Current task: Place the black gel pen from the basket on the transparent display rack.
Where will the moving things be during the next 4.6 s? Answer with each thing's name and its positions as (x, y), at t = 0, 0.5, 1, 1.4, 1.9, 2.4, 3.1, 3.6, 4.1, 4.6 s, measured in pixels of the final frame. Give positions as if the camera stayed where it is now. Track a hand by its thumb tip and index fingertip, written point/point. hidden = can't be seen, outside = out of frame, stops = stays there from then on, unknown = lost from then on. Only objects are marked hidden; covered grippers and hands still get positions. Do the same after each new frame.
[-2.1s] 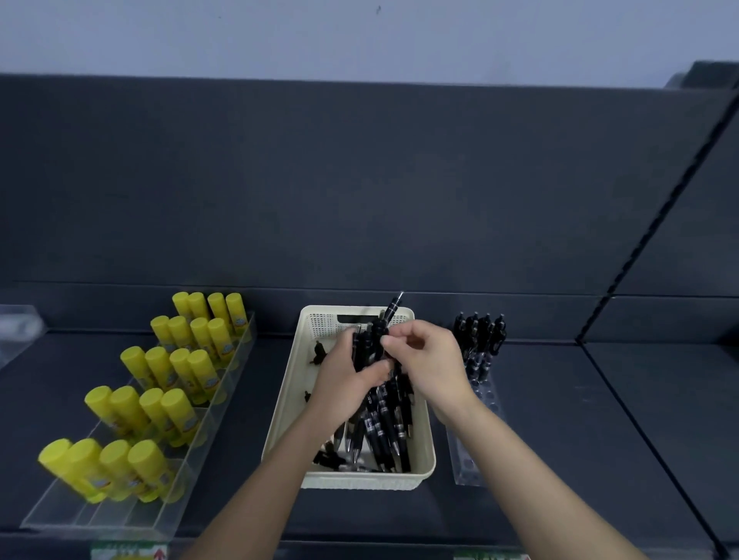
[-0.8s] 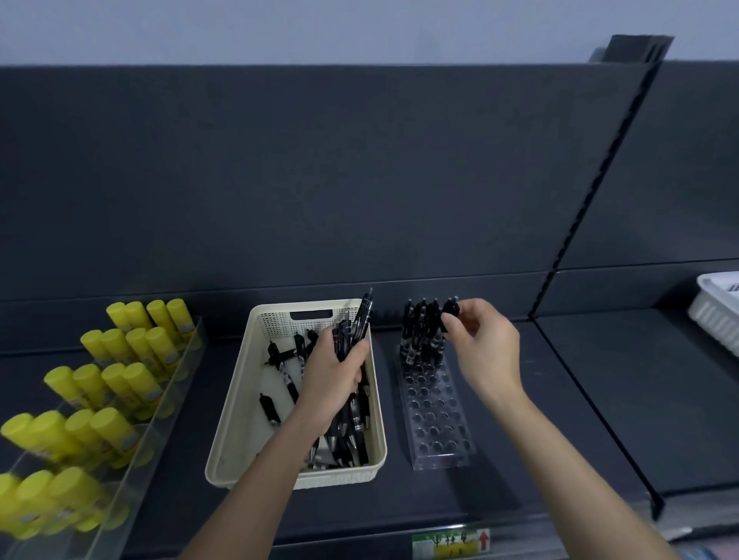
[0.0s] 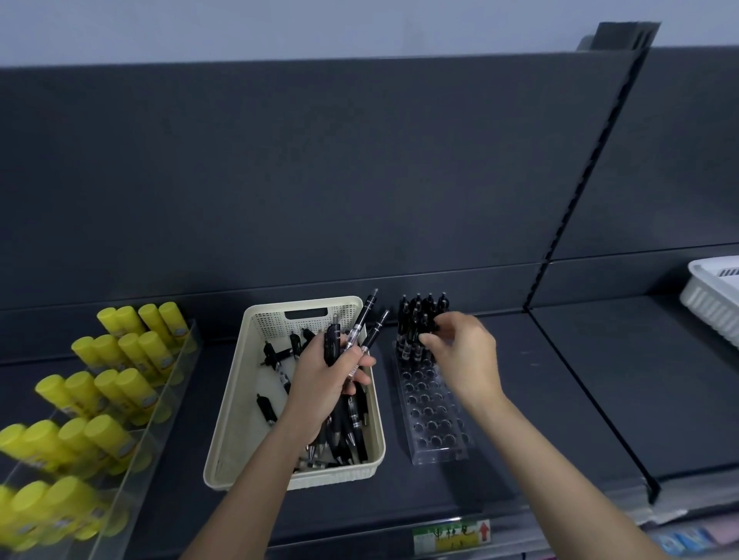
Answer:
bunch of black gel pens: (344, 348) (366, 347) (343, 347) (341, 350) (362, 350) (357, 355) (333, 352) (361, 353) hidden hidden
black gel pen: (369, 338) (403, 331) (446, 324) (434, 337) hidden hidden hidden hidden hidden hidden
black gel pen: hidden hidden (367, 330) (366, 334) (395, 334) (463, 319) (444, 338) hidden hidden hidden
black gel pen: hidden hidden hidden hidden hidden hidden hidden (396, 343) (424, 327) (413, 348)
left hand: (357, 345)/(355, 341) (390, 344)/(390, 337) (364, 344)/(364, 346) (364, 347)/(356, 350) (390, 350)/(382, 348) (379, 357)/(364, 365) (348, 359)/(350, 356) (382, 357)/(384, 338) (343, 349)/(347, 344) (347, 354)/(356, 372)
right hand: (426, 331)/(435, 318) (405, 327)/(406, 341) (455, 310)/(454, 312) (440, 333)/(446, 344) (408, 330)/(412, 335) (467, 306)/(474, 321) (445, 333)/(448, 338) (394, 344)/(402, 353) (428, 313)/(430, 319) (413, 340)/(427, 352)

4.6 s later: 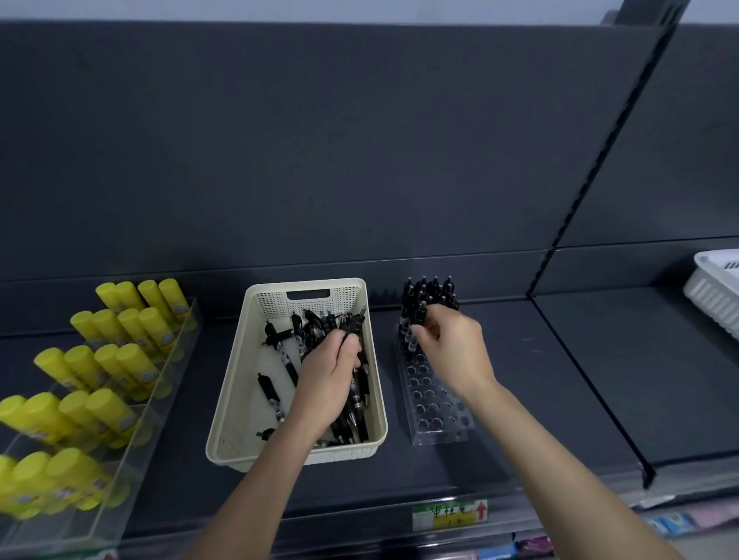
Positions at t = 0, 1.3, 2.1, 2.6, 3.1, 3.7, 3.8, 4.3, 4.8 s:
black gel pen: (349, 335) (447, 312) hidden hidden hidden hidden hidden hidden hidden
bunch of black gel pens: hidden hidden hidden hidden (316, 357) (312, 369) (307, 365) (323, 334) (327, 343)
black gel pen: hidden hidden hidden hidden hidden hidden hidden (349, 307) (454, 305)
left hand: (351, 335)/(359, 353) (331, 347)/(314, 346) (333, 360)/(316, 339) (318, 362)/(297, 359) (340, 368)/(309, 354) (308, 340)/(313, 345) (306, 338)/(310, 338) (332, 309)/(342, 305) (333, 321)/(338, 319)
right hand: (418, 323)/(432, 335) (454, 292)/(458, 299) (431, 337)/(432, 344) (374, 341)/(365, 356) (382, 355)/(371, 360) (383, 353)/(372, 363) (379, 346)/(371, 363) (344, 301)/(351, 317) (461, 285)/(458, 289)

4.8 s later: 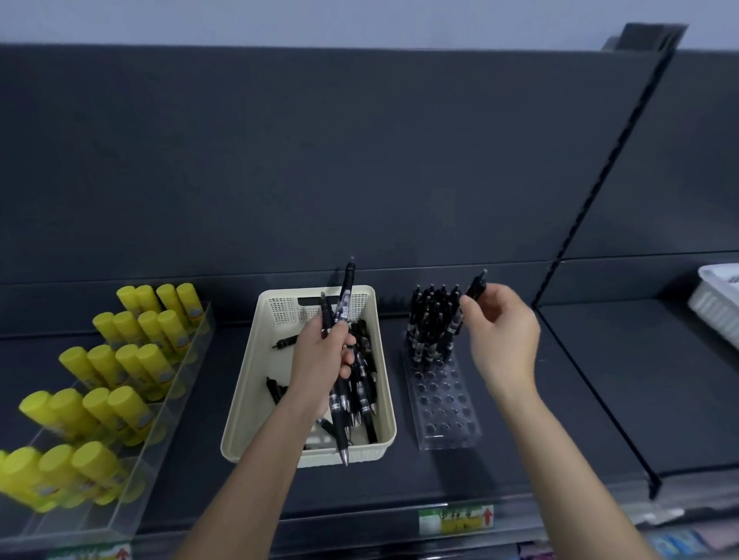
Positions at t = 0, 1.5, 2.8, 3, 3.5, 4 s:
bunch of black gel pens: (338, 346) (373, 338) (366, 347) (367, 348) (370, 359) (342, 374)
black gel pen: (462, 312) (438, 335) hidden hidden hidden hidden
black gel pen: hidden (389, 302) (461, 340) (458, 343) hidden hidden
black gel pen: hidden (403, 302) (388, 309) (389, 309) (409, 307) (450, 306)
left hand: (344, 326)/(348, 324) (387, 325)/(391, 323) (387, 327)/(386, 333) (388, 327)/(388, 332) (399, 324)/(405, 328) (358, 321)/(364, 340)
right hand: (469, 292)/(466, 296) (441, 308)/(443, 310) (465, 341)/(467, 350) (465, 342)/(473, 358) (424, 317)/(424, 316) (449, 293)/(461, 312)

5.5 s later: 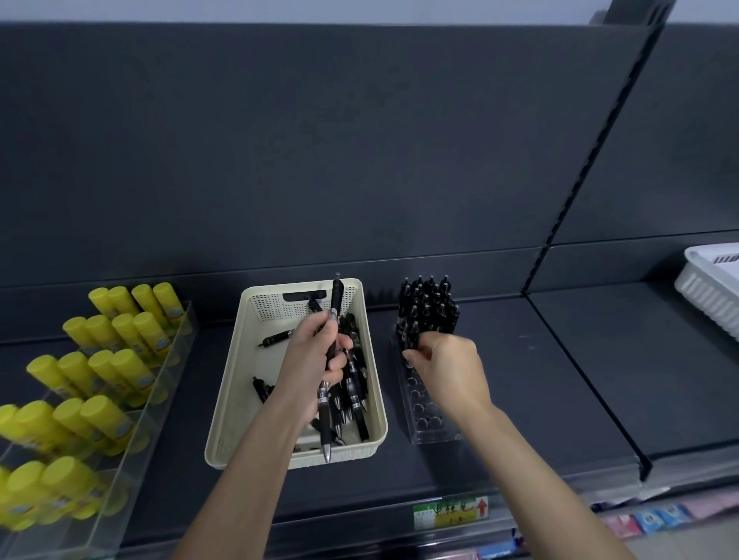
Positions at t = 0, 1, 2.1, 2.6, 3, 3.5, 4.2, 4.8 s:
black gel pen: (334, 318) (453, 314) (428, 348) hidden hidden hidden hidden hidden
black gel pen: hidden (337, 396) (362, 351) (418, 334) (460, 323) (444, 344) hidden hidden
left hand: (335, 321)/(345, 325) (357, 313)/(363, 328) (371, 335)/(373, 310) (405, 335)/(409, 334) (323, 368)/(307, 350) (322, 383)/(308, 368) (326, 380)/(310, 365) (348, 356)/(342, 355)
right hand: (410, 348)/(429, 364) (456, 299)/(459, 317) (426, 347)/(437, 346) (429, 315)/(435, 318) (468, 306)/(474, 309) (445, 331)/(449, 323) (376, 361)/(367, 328) (378, 368)/(366, 343)

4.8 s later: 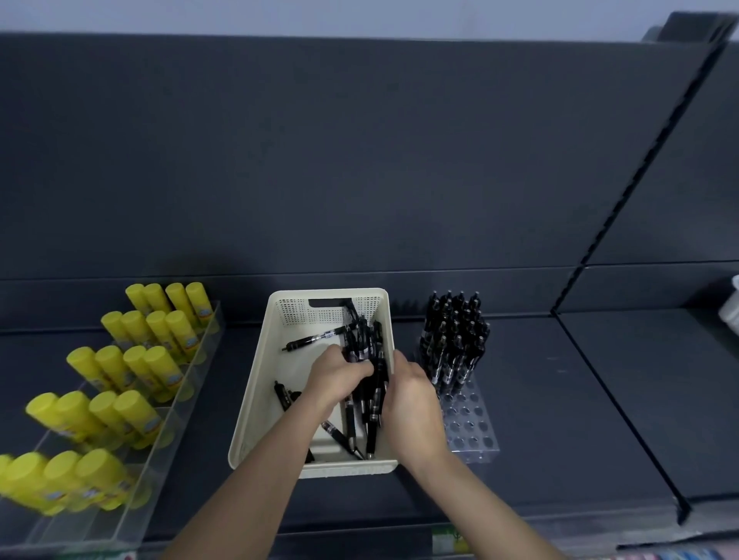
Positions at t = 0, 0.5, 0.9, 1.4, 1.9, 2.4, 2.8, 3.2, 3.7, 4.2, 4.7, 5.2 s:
bunch of black gel pens: (352, 364) (339, 364) (336, 349) (350, 346) (357, 350) (371, 367) (374, 371) (374, 373) (373, 373) (406, 362) (374, 374) (373, 379)
black gel pen: hidden hidden hidden (371, 322) (453, 324) (499, 348) (487, 353) (483, 360) (484, 362) hidden hidden hidden
black gel pen: hidden hidden hidden hidden hidden hidden hidden hidden hidden (450, 326) (478, 351) (445, 382)
left hand: (372, 367)/(365, 366) (358, 363)/(350, 363) (354, 340)/(349, 339) (369, 339)/(369, 337) (379, 319)/(371, 329) (380, 339)/(385, 343) (386, 338)/(390, 347) (385, 346)/(392, 350) (389, 353)/(396, 349) (432, 354)/(437, 343) (388, 346)/(388, 352) (385, 346)/(387, 355)
right hand: (402, 382)/(390, 355) (404, 379)/(389, 352) (398, 371)/(383, 359) (371, 320)/(376, 339) (475, 299)/(468, 313) (522, 328)/(514, 319) (503, 335)/(503, 320) (491, 347)/(488, 356) (493, 355)/(490, 354) (451, 311)/(457, 331) (478, 344)/(478, 351) (442, 370)/(461, 391)

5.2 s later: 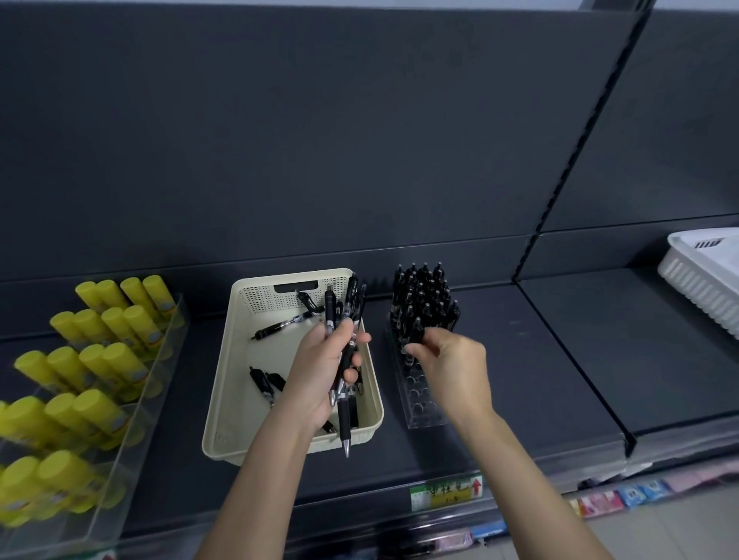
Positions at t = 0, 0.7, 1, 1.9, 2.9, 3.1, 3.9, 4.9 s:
bunch of black gel pens: (344, 354) (358, 374) (366, 373) (351, 360) (382, 360) (363, 365) (361, 358) (380, 350)
black gel pen: hidden (382, 359) (397, 351) (426, 340) hidden hidden hidden hidden
black gel pen: hidden hidden hidden (361, 312) (435, 314) (459, 306) (439, 343) hidden
black gel pen: hidden hidden hidden hidden hidden hidden (355, 328) (468, 327)
left hand: (353, 321)/(355, 330) (377, 351)/(388, 349) (382, 344)/(393, 349) (365, 331)/(366, 337) (414, 344)/(421, 330) (384, 334)/(392, 343) (380, 342)/(383, 317) (388, 332)/(401, 323)
right hand: (410, 340)/(429, 358) (408, 327)/(399, 342) (407, 315)/(413, 334) (426, 328)/(443, 341) (439, 302)/(446, 308) (469, 288)/(471, 298) (441, 341)/(447, 350) (484, 299)/(485, 305)

